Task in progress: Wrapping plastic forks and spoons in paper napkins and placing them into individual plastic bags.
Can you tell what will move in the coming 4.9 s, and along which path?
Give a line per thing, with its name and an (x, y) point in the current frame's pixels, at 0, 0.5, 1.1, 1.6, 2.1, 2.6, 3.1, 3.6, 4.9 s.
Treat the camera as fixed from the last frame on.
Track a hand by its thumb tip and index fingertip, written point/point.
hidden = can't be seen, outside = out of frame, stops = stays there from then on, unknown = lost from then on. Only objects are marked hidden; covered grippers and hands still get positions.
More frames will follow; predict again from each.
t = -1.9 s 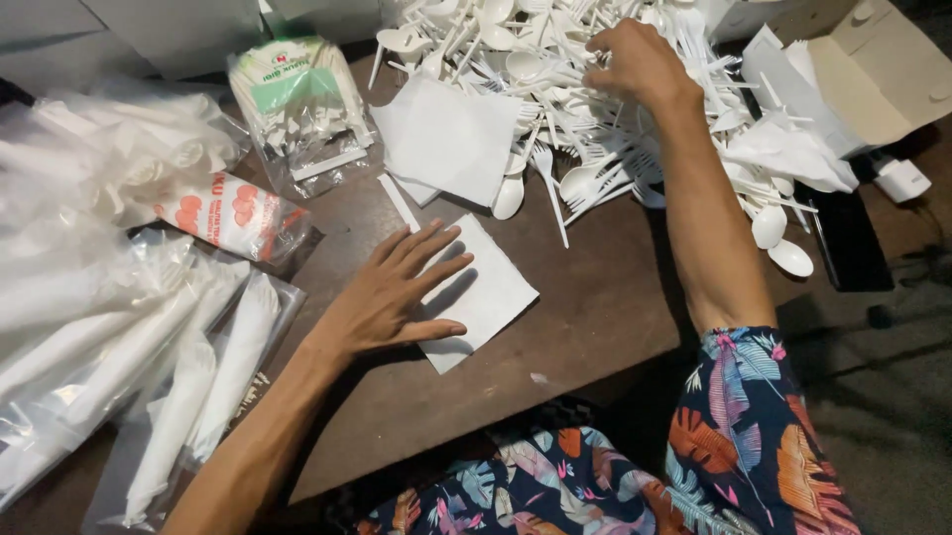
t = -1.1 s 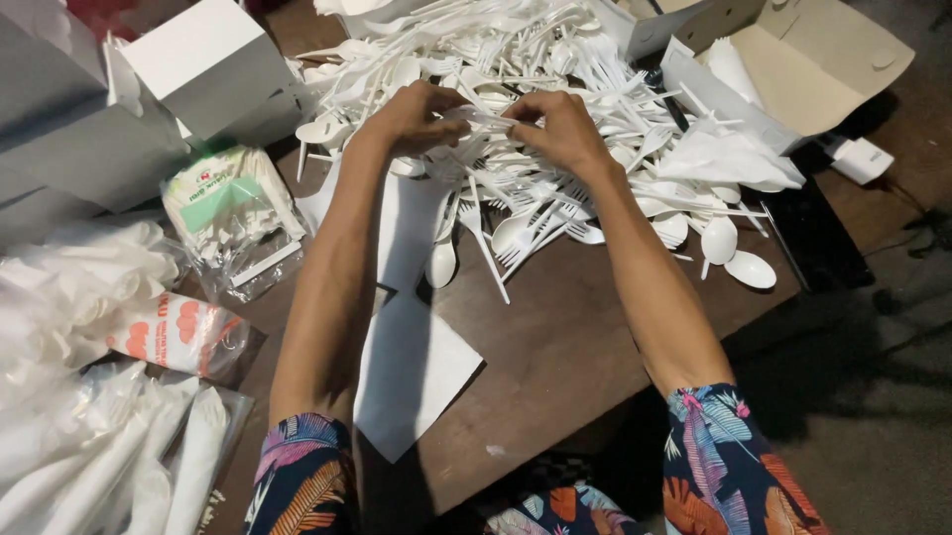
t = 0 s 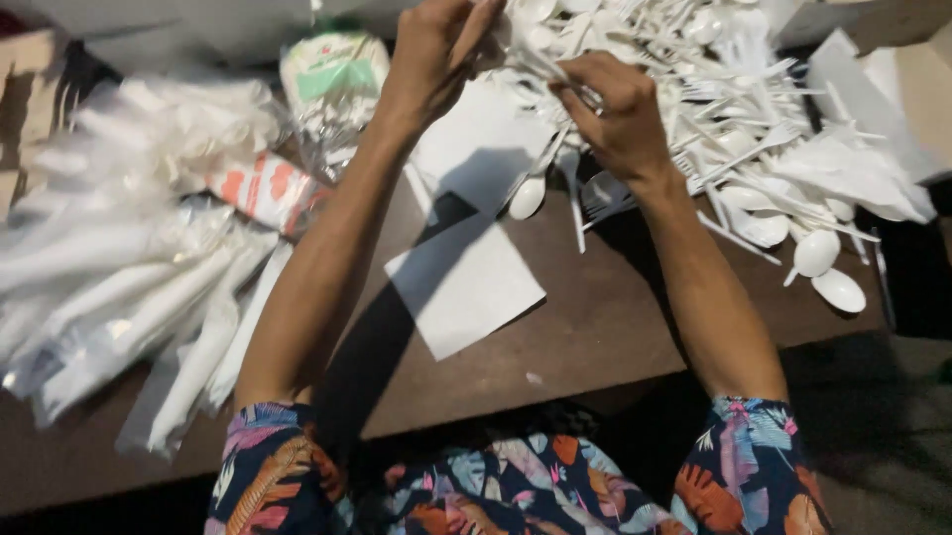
white paper napkin: (466, 285) (466, 285) (466, 285) (466, 285) (466, 285) (466, 285) (466, 285) (466, 285) (455, 303)
white plastic spoon: hidden (420, 180) (347, 197) (393, 235) (405, 281) (397, 288) (397, 288) hidden hidden
white plastic fork: (544, 68) (424, 152) (361, 167) (336, 160) (356, 175) (395, 217) (429, 273) (438, 278) (405, 268)
left hand: outside/(491, 43) (410, 159)/(411, 154) (327, 167)/(338, 173) (308, 165)/(315, 162) (327, 170)/(335, 177) (377, 212)/(382, 222) (402, 235)/(398, 239) (421, 263)/(419, 254) (417, 309)/(413, 257)
right hand: (553, 87)/(552, 74) (471, 179)/(461, 164) (427, 190)/(426, 140) (461, 242)/(457, 224) (466, 288)/(466, 271) (452, 238)/(449, 216) (471, 287)/(471, 270) (488, 237)/(470, 221) (468, 294)/(449, 271)

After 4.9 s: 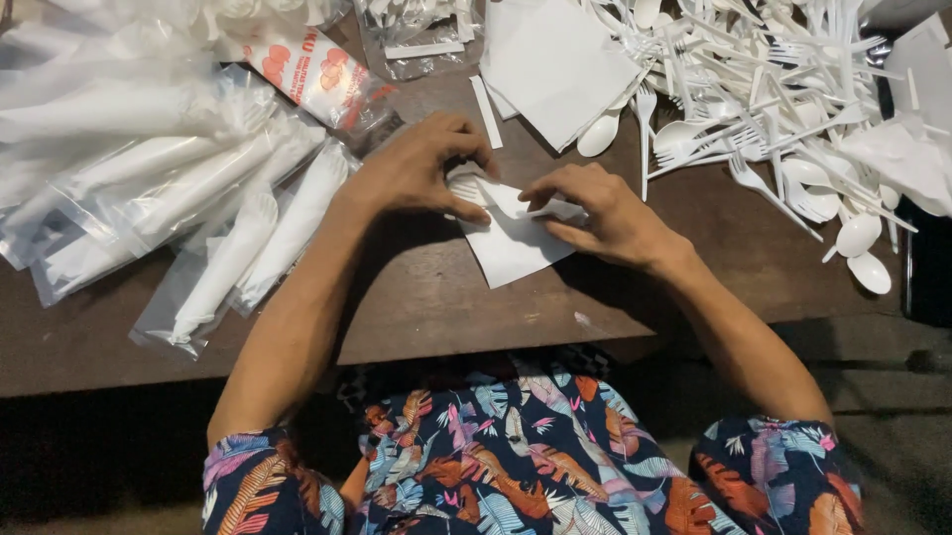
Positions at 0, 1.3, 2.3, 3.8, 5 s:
white paper napkin: (524, 232) (515, 232) (495, 186) (526, 147) (506, 140)
white plastic fork: (476, 187) (478, 200) (474, 111) (505, 70) (459, 77)
left hand: (484, 233)/(486, 177) (513, 195)/(504, 126) (523, 162)/(503, 144) (511, 130)/(539, 137) (510, 115)/(495, 127)
right hand: (542, 223)/(528, 196) (518, 211)/(538, 195) (520, 184)/(518, 174) (517, 161)/(518, 150) (504, 150)/(499, 151)

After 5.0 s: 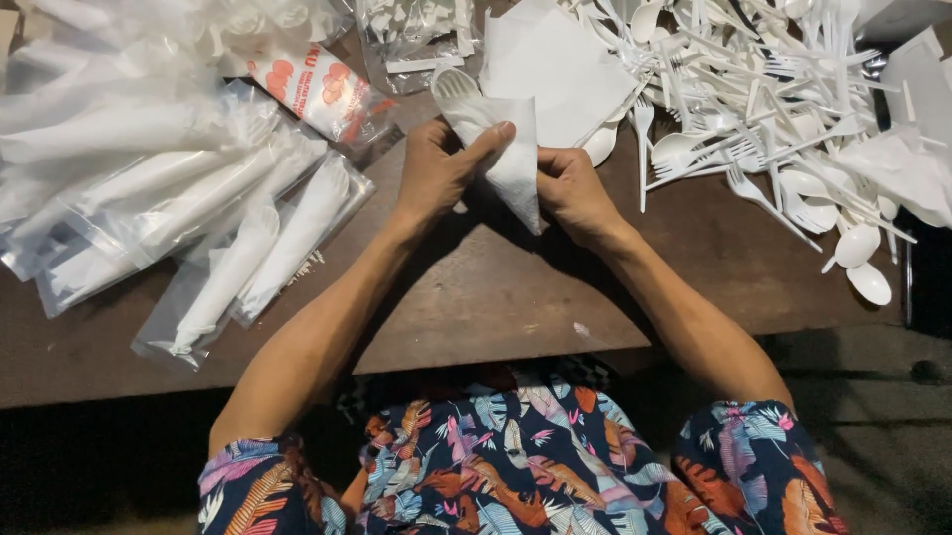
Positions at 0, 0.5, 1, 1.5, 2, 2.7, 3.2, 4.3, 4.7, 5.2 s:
white paper napkin: (506, 153) (509, 160) (508, 158) (500, 148) (498, 164) (499, 149) (539, 195) (531, 197) stops
white plastic fork: (460, 92) (463, 103) (460, 106) (443, 101) (469, 105) (516, 76) hidden hidden hidden hidden
red and white pack of plastic bags: (320, 91) (320, 91) (320, 91) (320, 91) (320, 91) (320, 91) (320, 91) (320, 91) (320, 91) (307, 70)
left hand: (509, 129)/(495, 141) (523, 145)/(500, 130) (517, 145)/(491, 127) (503, 130)/(475, 128) (515, 149)/(496, 121) (510, 139)/(504, 131) (531, 205)/(528, 187) (492, 155)/(481, 136) (350, 114)/(340, 101) (313, 69)/(290, 43)
right hand: (504, 163)/(499, 163) (531, 129)/(518, 155) (537, 128)/(542, 118) (496, 176)/(510, 145) (502, 185)/(497, 162) (515, 156)/(529, 124) (552, 193)/(554, 176) (564, 158)/(570, 150) (469, 143)/(466, 128) (349, 119)/(339, 88)

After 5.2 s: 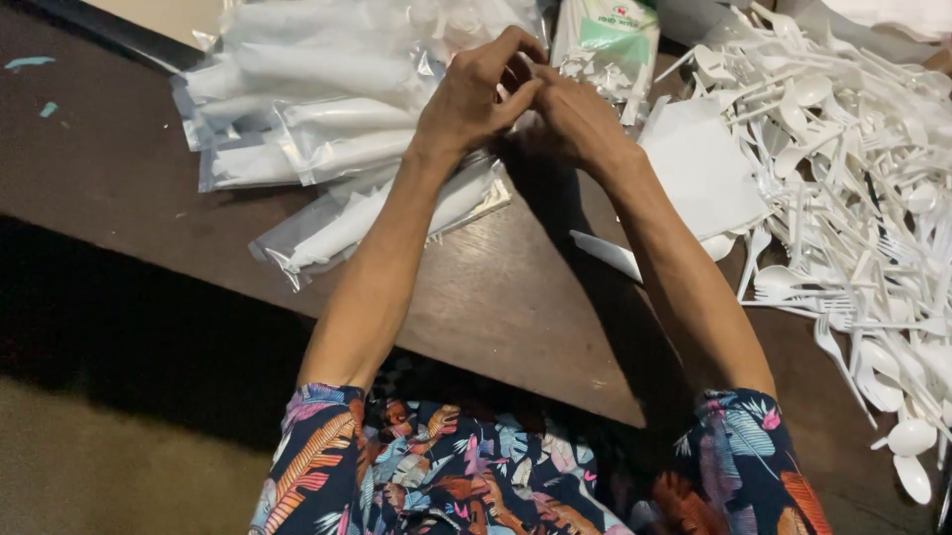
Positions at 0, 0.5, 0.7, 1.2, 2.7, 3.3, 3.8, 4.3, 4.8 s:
white paper napkin: (613, 256) (613, 256) (613, 256) (613, 256) (613, 256) (613, 256) (613, 256) (613, 256) (630, 266)
red and white pack of plastic bags: (534, 85) (525, 66) (528, 58) (534, 68) (537, 101) stops
left hand: (539, 86)/(541, 60) (483, 80)/(495, 55) (482, 76)/(491, 55) (487, 78)/(495, 60) (649, 185)/(641, 183) (635, 211)/(644, 200) (619, 238)/(653, 194) (610, 211)/(640, 172) (611, 223)/(638, 181)
right hand: (524, 134)/(528, 106) (536, 87)/(534, 67) (537, 67)/(533, 71) (553, 82)/(568, 68) (723, 177)/(709, 170) (650, 236)/(657, 206) (640, 228)/(646, 205) (666, 263)/(664, 250) (660, 281)/(661, 256)

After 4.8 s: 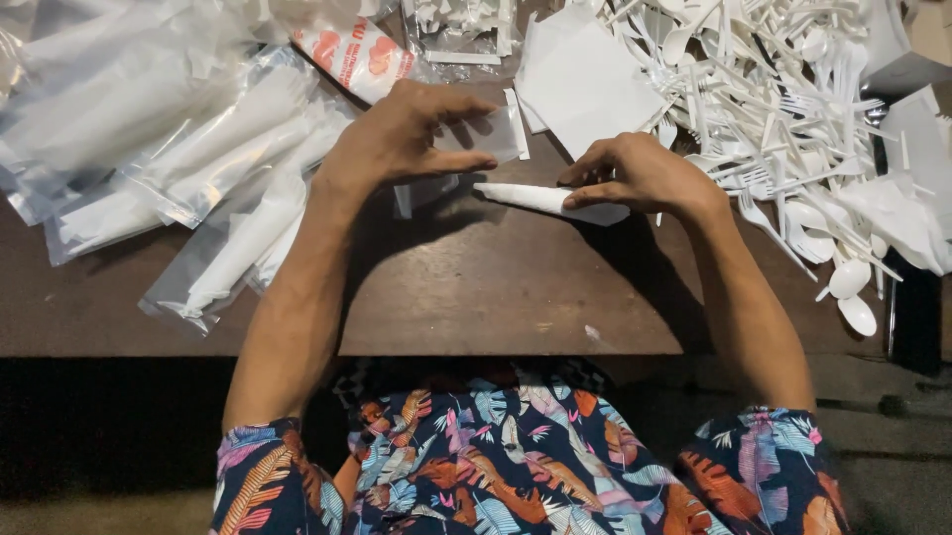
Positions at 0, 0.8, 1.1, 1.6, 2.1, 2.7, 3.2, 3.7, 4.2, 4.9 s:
white paper napkin: (553, 201) (563, 197) (613, 172) (608, 184) (572, 190) (546, 187) (538, 175) (544, 147) (502, 179) (486, 194)
clear plastic bag: (464, 144) (463, 146) (464, 149) (467, 162) (474, 191) (467, 203) (464, 208) (467, 199) (484, 192) (484, 194)
left hand: (491, 168)/(502, 116) (488, 170)/(500, 119) (489, 176)/(504, 124) (491, 185)/(508, 138) (512, 208)/(542, 153) (521, 186)/(523, 175) (519, 188)/(527, 145) (529, 166)/(525, 118) (534, 160)/(529, 114) (537, 147)/(529, 108)
right hand: (569, 210)/(567, 184) (575, 206)/(573, 198) (625, 183)/(626, 173) (627, 196)/(619, 188) (593, 194)/(585, 189) (566, 192)/(563, 159) (556, 185)/(545, 143) (581, 128)/(600, 84) (562, 133)/(571, 102) (538, 161)/(542, 148)

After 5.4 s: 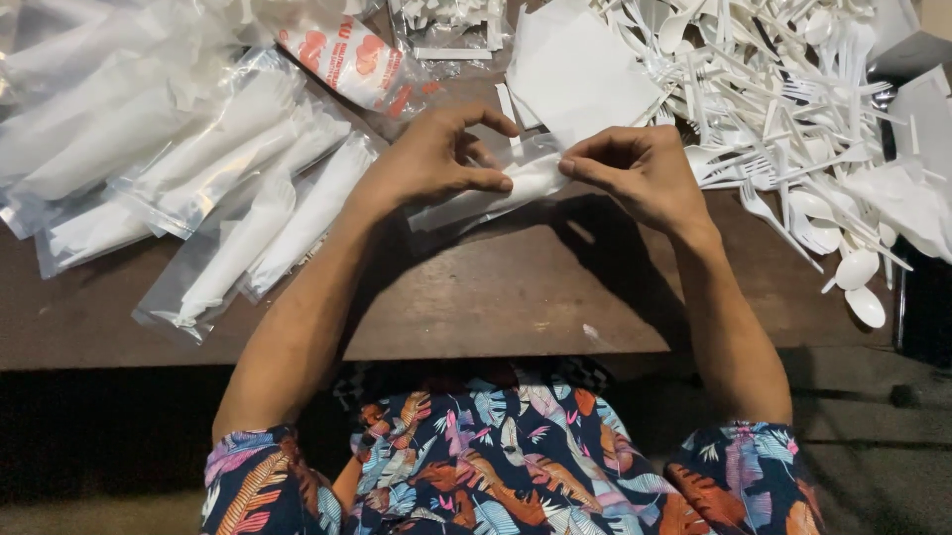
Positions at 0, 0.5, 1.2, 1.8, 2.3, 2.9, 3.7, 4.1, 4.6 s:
paper-wrapped toothpick: (509, 117) (509, 117) (509, 117) (502, 119) (495, 120) (553, 135) (592, 163) (627, 183) (572, 175)
left hand: (507, 192)/(514, 140) (511, 190)/(522, 154) (487, 191)/(498, 155) (494, 196)/(484, 157) (502, 174)/(483, 128) (529, 151)/(527, 158) (564, 167)/(568, 162) (515, 174)/(509, 144) (507, 158)/(503, 156)
right hand: (562, 168)/(564, 159) (578, 201)/(575, 192) (595, 163)/(599, 157) (505, 107)/(491, 87) (514, 93)/(516, 82) (569, 141)/(569, 132) (618, 171)/(619, 168) (672, 189)/(673, 190) (619, 176)/(617, 179)

